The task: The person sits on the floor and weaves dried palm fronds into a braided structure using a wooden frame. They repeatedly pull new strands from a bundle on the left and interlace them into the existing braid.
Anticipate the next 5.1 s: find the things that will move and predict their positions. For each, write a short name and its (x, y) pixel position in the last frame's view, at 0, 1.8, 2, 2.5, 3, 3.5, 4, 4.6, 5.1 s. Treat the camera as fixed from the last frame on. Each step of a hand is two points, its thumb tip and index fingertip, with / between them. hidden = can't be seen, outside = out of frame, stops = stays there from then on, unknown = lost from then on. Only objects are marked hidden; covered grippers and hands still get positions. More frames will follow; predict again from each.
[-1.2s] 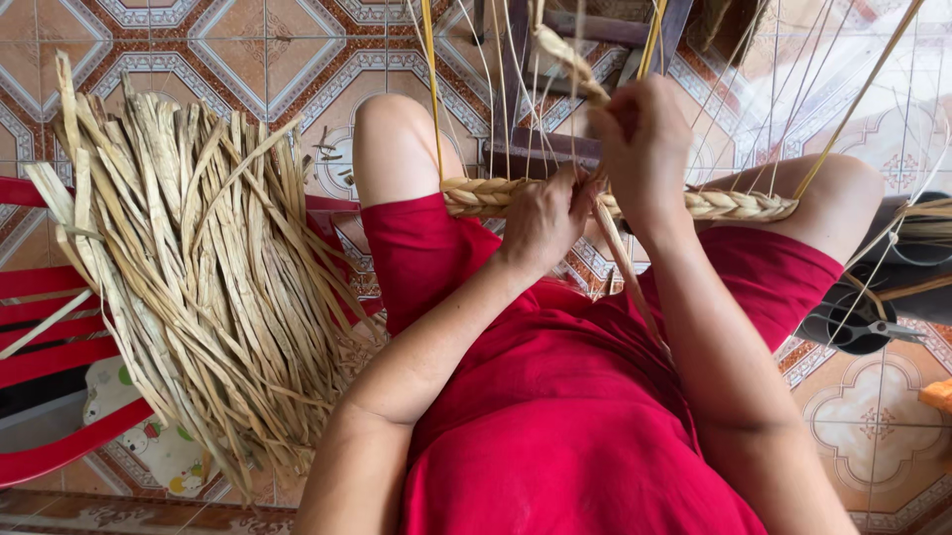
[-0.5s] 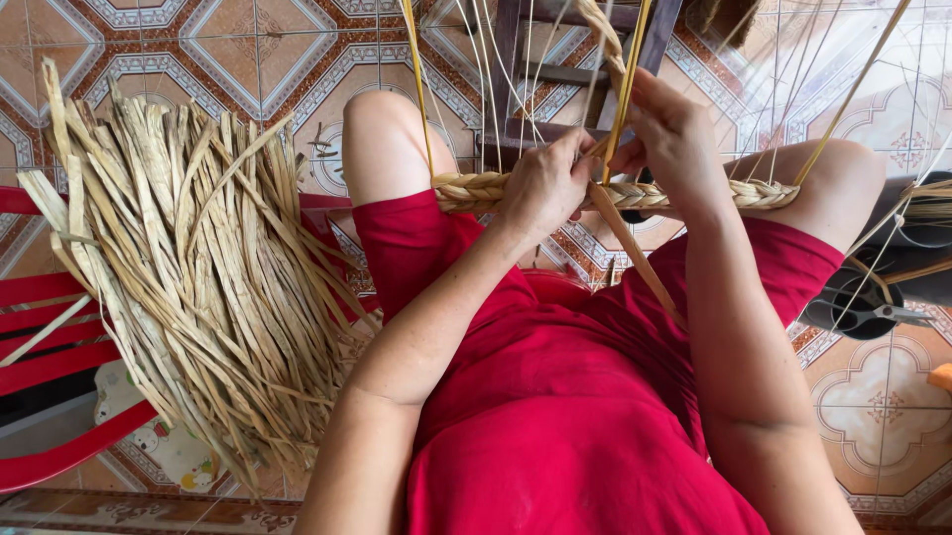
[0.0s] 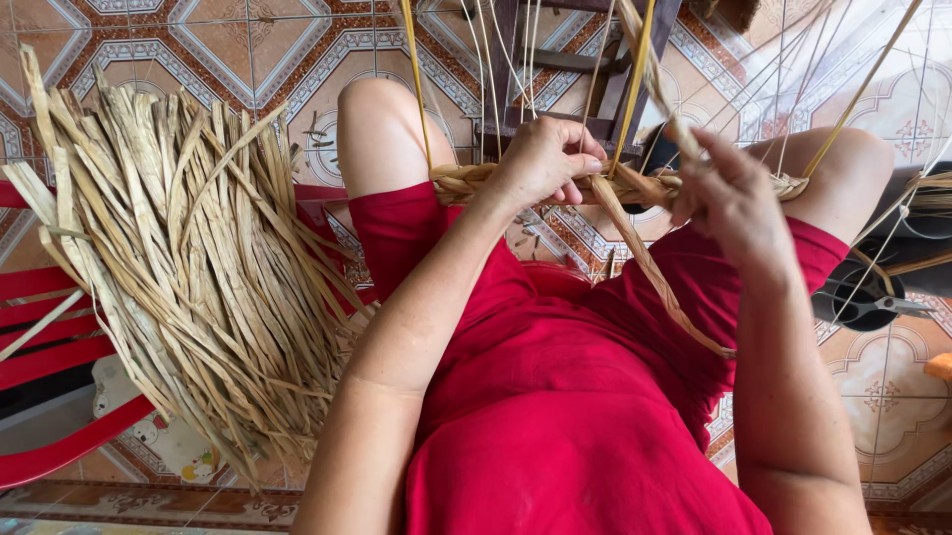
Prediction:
long pale dried palm strand: (669, 119) (743, 215) (743, 215) (743, 215) (712, 244) (688, 234) (788, 130) (790, 143) (803, 257)
short tan dried palm strand: (647, 265) (635, 241) (696, 202) (796, 128) (732, 193) (844, 208) (866, 190) (720, 238) (740, 250)
left hand: (598, 161)/(600, 160) (643, 82)/(666, 33) (606, 199)/(635, 157) (613, 168)/(617, 165) (640, 166)/(657, 157) (633, 151)/(639, 151) (647, 166)/(639, 165) (648, 168)/(643, 164) (663, 181)/(668, 173)
right hand: (691, 164)/(674, 145) (637, 273)/(630, 270) (711, 226)/(701, 214) (655, 143)/(654, 128) (686, 144)/(687, 140) (696, 201)/(713, 192) (684, 182)/(684, 178) (829, 166)/(799, 168) (737, 200)/(741, 160)

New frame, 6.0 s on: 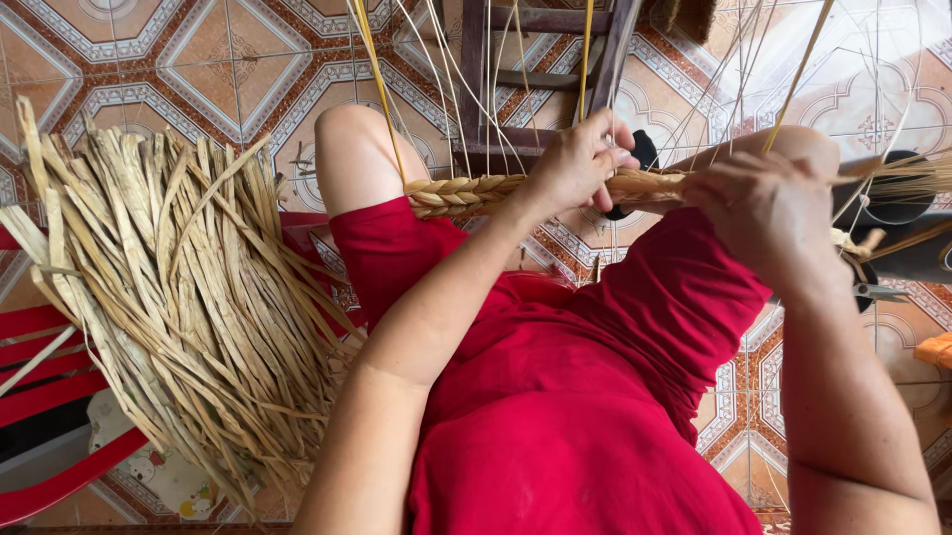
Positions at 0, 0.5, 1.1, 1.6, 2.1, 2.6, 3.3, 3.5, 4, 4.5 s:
long pale dried palm strand: (848, 245) (796, 232) (705, 225) (691, 220) (872, 169) (805, 172) (877, 218) (880, 221) (855, 215) (855, 215)
short tan dried palm strand: (672, 187) (723, 99) (697, 167) (698, 178) (687, 194) (691, 222) (716, 240) (716, 240) (685, 218) (750, 163)
left hand: (627, 153)/(628, 151) (622, 162)/(619, 160) (651, 168)/(653, 166) (623, 164)/(615, 152) (662, 167)/(652, 170) (647, 169)/(646, 163) (678, 161)/(679, 172) (672, 155)/(673, 171) (641, 173)/(650, 153) (673, 176)/(667, 169)
right hand: (683, 189)/(689, 188) (660, 150)/(660, 139) (687, 162)/(697, 154) (701, 192)/(716, 184) (708, 176)/(718, 171) (788, 135)/(765, 151) (720, 207)/(724, 198) (724, 212)/(723, 204) (697, 233)/(716, 230) (709, 169)/(707, 160)

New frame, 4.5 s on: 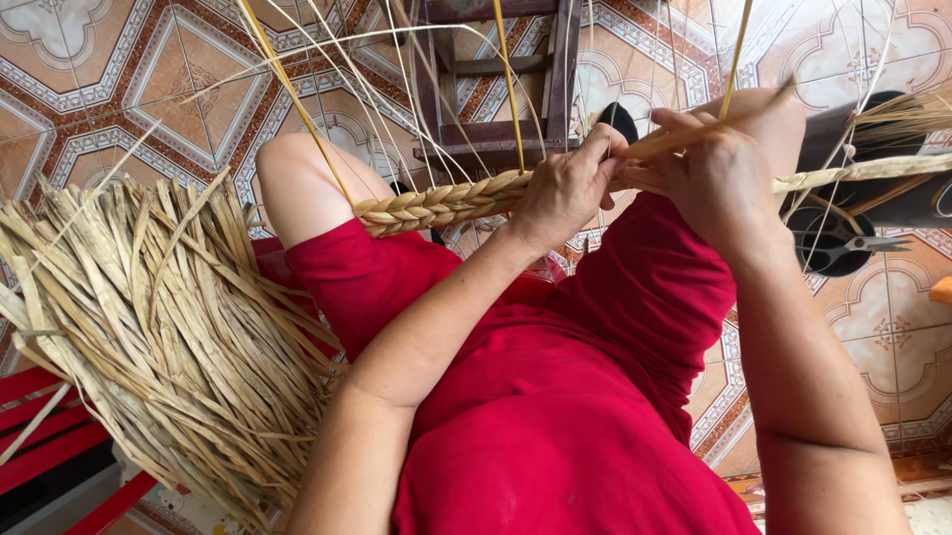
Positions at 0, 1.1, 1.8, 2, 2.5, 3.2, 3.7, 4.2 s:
long pale dried palm strand: (818, 177) (818, 177) (907, 184) (814, 54) (822, 75) (922, 286) (922, 235) (922, 235)
short tan dried palm strand: (699, 134) (720, 159) (699, 166) (696, 173) (689, 190) (696, 188) (720, 111) (717, 124)
left hand: (626, 155)/(619, 149) (575, 166)/(585, 149) (667, 159)/(661, 157) (651, 148)/(649, 141) (657, 143)/(655, 143) (637, 134)/(639, 127) (688, 146)/(686, 143) (672, 134)/(672, 139)
right hand: (658, 145)/(656, 135) (774, 153)/(781, 147) (725, 157)/(730, 156) (682, 150)/(684, 161) (770, 135)/(741, 135) (717, 190)/(740, 176) (759, 117)/(756, 97) (699, 143)/(707, 129)

